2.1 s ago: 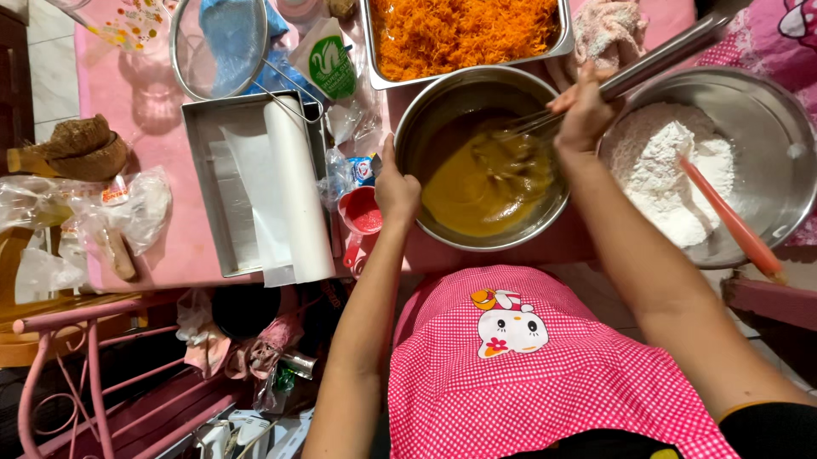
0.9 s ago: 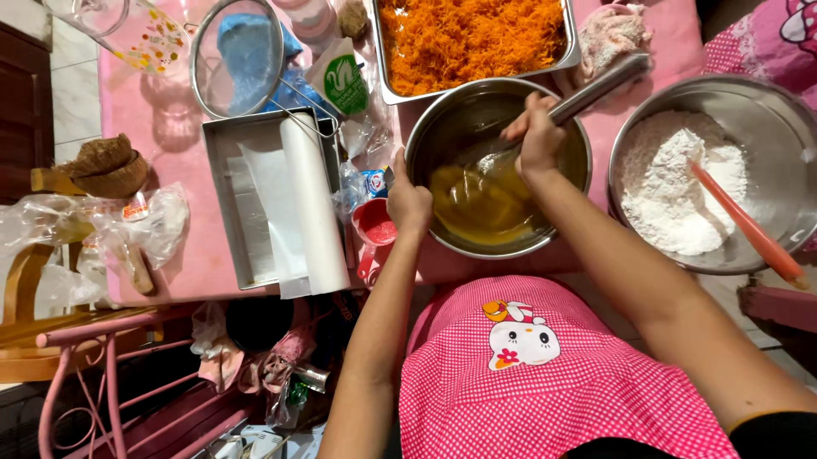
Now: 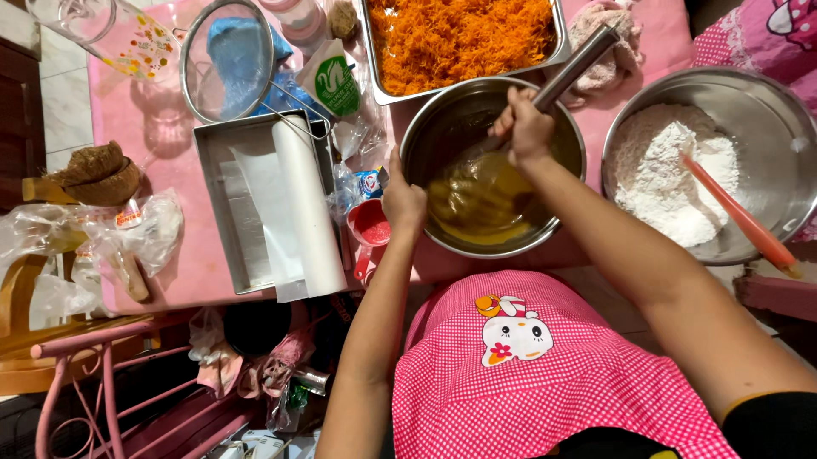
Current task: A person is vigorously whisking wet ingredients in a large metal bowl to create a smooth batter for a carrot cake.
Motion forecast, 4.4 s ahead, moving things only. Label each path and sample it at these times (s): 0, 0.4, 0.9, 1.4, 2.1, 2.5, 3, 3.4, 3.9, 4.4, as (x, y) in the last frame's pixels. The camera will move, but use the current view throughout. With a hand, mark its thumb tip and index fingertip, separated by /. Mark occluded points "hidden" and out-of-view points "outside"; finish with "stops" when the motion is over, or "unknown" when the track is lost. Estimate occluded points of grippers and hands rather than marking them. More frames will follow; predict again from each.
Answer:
large metal balloon whisk: (526, 116) (599, 87) (587, 126) (644, 89) (549, 141) (599, 78) (550, 129) (576, 88) (577, 121) (631, 97)
right hand: (511, 88)/(520, 108) (587, 56)/(578, 85) (571, 95)/(565, 118) (659, 38)/(654, 62) (530, 119)/(532, 133) (599, 37)/(593, 56) (521, 115)/(536, 129) (574, 55)/(567, 69) (548, 99)/(560, 117) (636, 50)/(638, 68)

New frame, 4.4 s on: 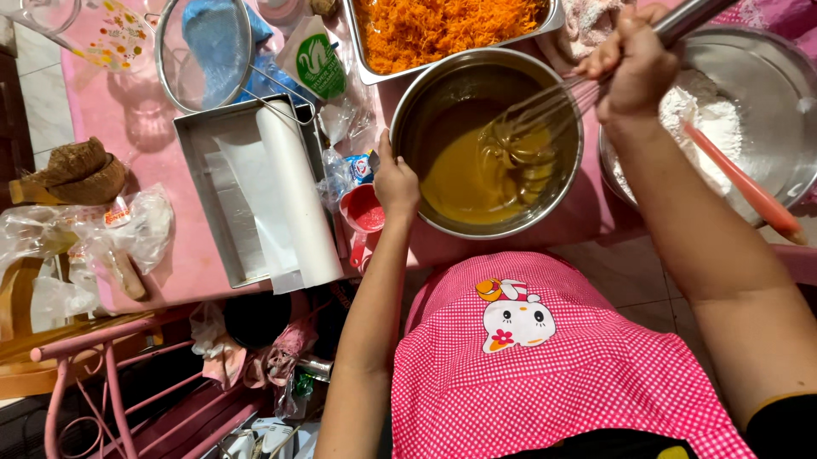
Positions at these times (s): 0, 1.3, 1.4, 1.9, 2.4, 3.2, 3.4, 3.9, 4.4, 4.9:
large metal balloon whisk: (623, 64) (504, 84) (509, 100) (574, 37) (500, 123) (593, 102) (598, 91) (508, 59) (578, 96) (531, 101)
left hand: (398, 161)/(383, 128) (396, 162)/(381, 131) (396, 161)/(381, 131) (397, 161)/(381, 129) (395, 155)/(387, 128) (399, 158)/(391, 141) (402, 161)/(393, 142) (399, 161)/(393, 153) (399, 162)/(396, 149) (405, 161)/(396, 147)
right hand: (627, 12)/(630, 32) (490, 49)/(489, 72) (481, 76)/(494, 96) outside/(563, 7) (459, 131)/(476, 144) (581, 70)/(583, 94) (583, 59)/(590, 81) (491, 24)/(491, 42) (549, 74)/(555, 101) (516, 71)/(519, 90)

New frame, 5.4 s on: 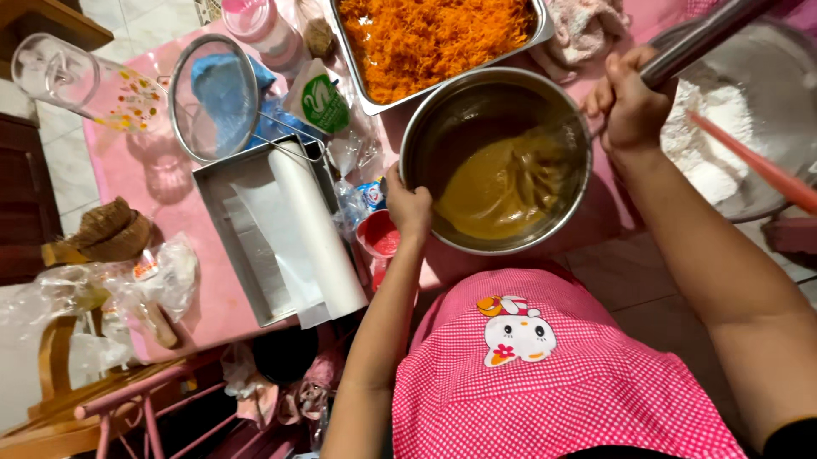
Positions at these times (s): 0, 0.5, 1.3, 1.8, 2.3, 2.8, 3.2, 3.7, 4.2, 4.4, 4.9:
large metal balloon whisk: (632, 87) (527, 101) (565, 60) (547, 124) (599, 84) (544, 136) (558, 67) (533, 130) (629, 65) (600, 74) (541, 132)
right hand: (612, 56)/(620, 77) (505, 77)/(507, 94) (546, 30)/(547, 52) (513, 116)/(526, 132) (580, 55)/(582, 78) (520, 118)/(523, 134) (541, 36)/(546, 59) (499, 128)/(511, 142) (621, 26)/(623, 42) (586, 43)/(588, 62) (517, 113)/(522, 128)

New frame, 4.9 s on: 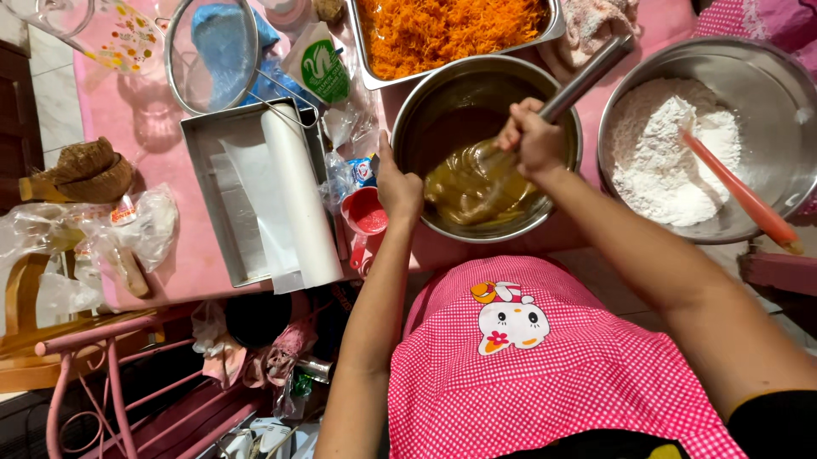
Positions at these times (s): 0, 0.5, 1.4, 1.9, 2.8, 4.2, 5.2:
large metal balloon whisk: (534, 128) (572, 79) (636, 73) (524, 69) (550, 50) (615, 81) (592, 74)
right hand: (512, 104)/(515, 120) (561, 49)/(559, 64) (628, 26)/(632, 49) (518, 32)/(515, 48) (545, 9)/(535, 28) (606, 48)/(599, 67) (572, 45)/(576, 70)

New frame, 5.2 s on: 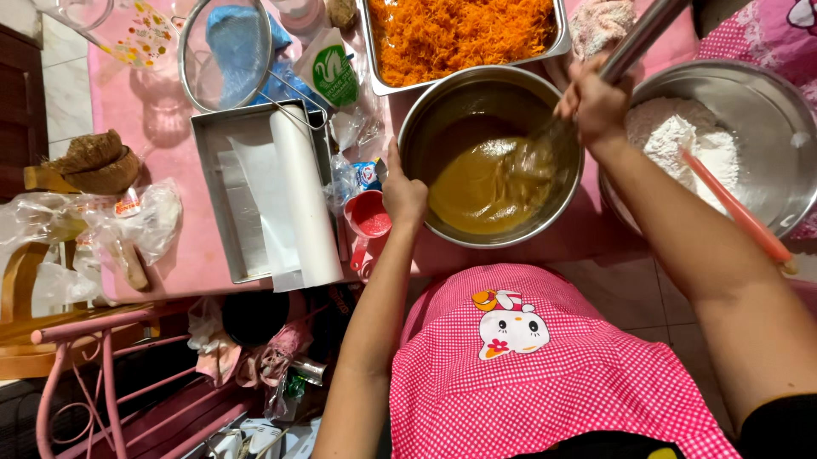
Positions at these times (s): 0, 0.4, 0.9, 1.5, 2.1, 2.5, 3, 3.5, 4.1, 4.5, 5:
large metal balloon whisk: (597, 89) (531, 103) (624, 80) (614, 78) (552, 136) (591, 82) (561, 125) (643, 72) (537, 146) (614, 107) (533, 135)
right hand: (579, 60)/(583, 85) (521, 70)/(515, 88) (609, 51)/(614, 65) (603, 47)/(600, 69) (523, 118)/(527, 132) (583, 47)/(586, 57) (534, 108)/(540, 121) (637, 30)/(636, 49) (515, 127)/(521, 143) (608, 74)/(604, 97) (511, 112)/(519, 130)

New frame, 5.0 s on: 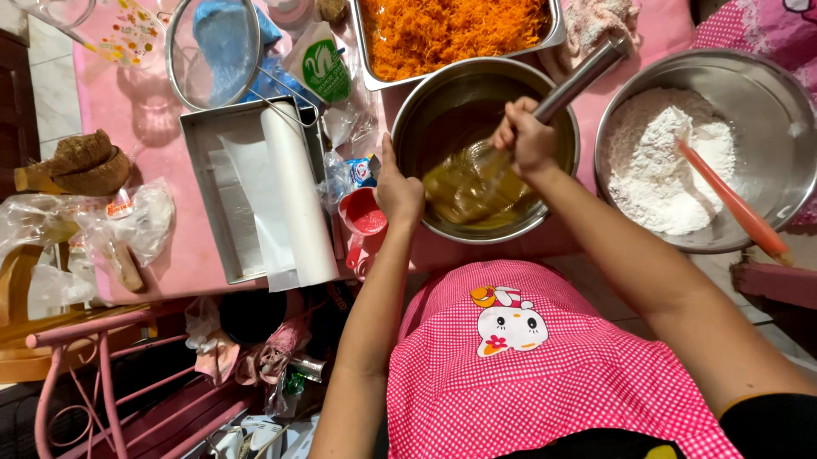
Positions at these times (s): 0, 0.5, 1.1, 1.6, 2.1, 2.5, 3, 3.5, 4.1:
large metal balloon whisk: (529, 128) (629, 83) (618, 95) (562, 132) (542, 94) (556, 123) (565, 81) (523, 110) (585, 69)
right hand: (506, 104)/(514, 123) (613, 53)/(619, 65) (606, 57)/(611, 81) (544, 105)/(547, 125) (541, 61)/(536, 73) (537, 105)/(540, 116) (565, 41)/(563, 58) (493, 104)/(503, 118) (581, 34)/(581, 49)

